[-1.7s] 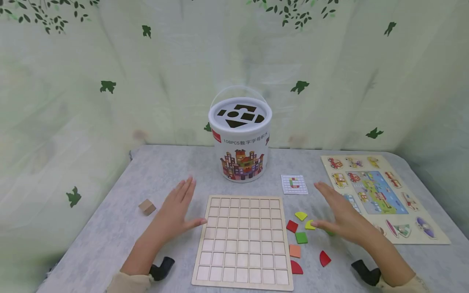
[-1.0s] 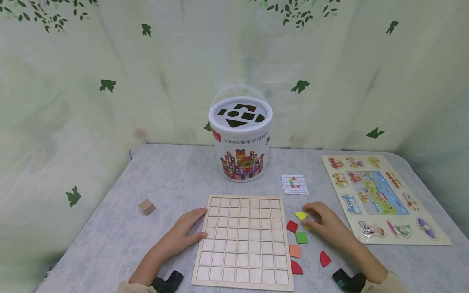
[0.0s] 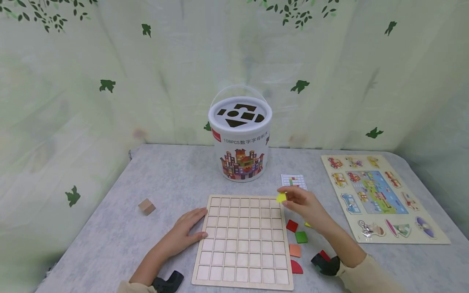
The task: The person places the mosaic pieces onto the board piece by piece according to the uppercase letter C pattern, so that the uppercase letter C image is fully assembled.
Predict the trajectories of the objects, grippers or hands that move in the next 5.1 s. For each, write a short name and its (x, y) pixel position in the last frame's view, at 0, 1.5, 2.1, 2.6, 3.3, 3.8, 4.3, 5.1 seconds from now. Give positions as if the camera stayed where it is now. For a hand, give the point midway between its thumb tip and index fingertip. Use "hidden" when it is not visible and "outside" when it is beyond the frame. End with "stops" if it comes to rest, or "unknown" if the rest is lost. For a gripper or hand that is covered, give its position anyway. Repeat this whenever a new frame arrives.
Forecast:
yellow quarter-circle piece: (281, 198) (237, 214) stops
red square piece: (292, 226) (292, 226) (292, 226) (292, 226) (294, 221) (284, 205) (249, 197) (248, 213)
right hand: (272, 197) (231, 213) (242, 200) (279, 215) (285, 222) (276, 206) (242, 198) (240, 213)

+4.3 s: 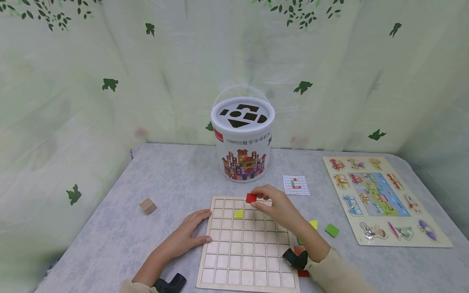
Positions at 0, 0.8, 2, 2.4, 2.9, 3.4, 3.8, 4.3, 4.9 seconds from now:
red square piece: (251, 198) (250, 213) stops
yellow quarter-circle piece: (314, 225) (314, 225) (314, 225) (314, 225) (312, 225) (311, 226) (303, 216) (271, 196) (261, 210)
right hand: (244, 199) (241, 213) (275, 210) (295, 221) (299, 225) (299, 226) (291, 216) (260, 197) (251, 210)

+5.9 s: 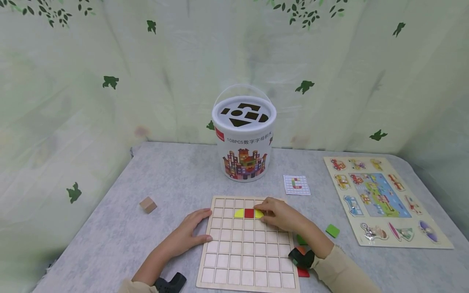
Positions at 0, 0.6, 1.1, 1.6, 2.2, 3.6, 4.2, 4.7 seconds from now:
green square piece: (301, 240) (301, 240) (301, 240) (302, 237) (278, 215) (240, 223) stops
right hand: (249, 213) (271, 210) (292, 235) (293, 237) (270, 215) (234, 222) (233, 218) (274, 212)

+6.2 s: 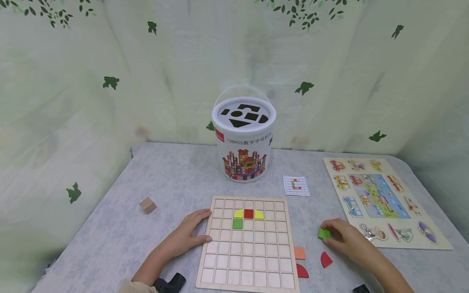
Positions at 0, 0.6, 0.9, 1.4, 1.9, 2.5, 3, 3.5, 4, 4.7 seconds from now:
green square piece: (325, 234) (292, 218) (260, 213) (241, 226) (242, 235) (237, 234) stops
right hand: (313, 234) (282, 218) (251, 214) (233, 228) (233, 236) (231, 236) (242, 227) (281, 246) (292, 275) (289, 270)

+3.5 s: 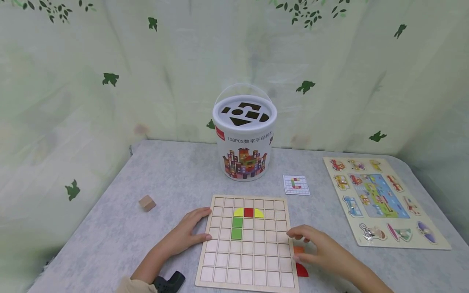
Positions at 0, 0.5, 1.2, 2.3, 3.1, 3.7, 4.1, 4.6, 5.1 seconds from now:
red quarter-circle piece: (301, 270) (301, 270) (302, 266) (305, 272) (261, 253) (240, 247) stops
right hand: (281, 245) (292, 274) (288, 269) (294, 275) (253, 257) (231, 251) stops

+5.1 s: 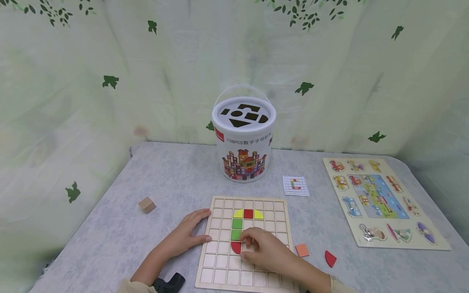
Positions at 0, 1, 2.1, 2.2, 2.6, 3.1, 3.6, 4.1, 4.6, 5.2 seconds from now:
orange square piece: (302, 250) (303, 252) (263, 246) (260, 247) (250, 248) stops
right hand: (233, 249) (291, 253) (254, 247) (252, 247) (241, 249) (241, 249) (258, 238) (303, 245) (316, 260) (315, 262)

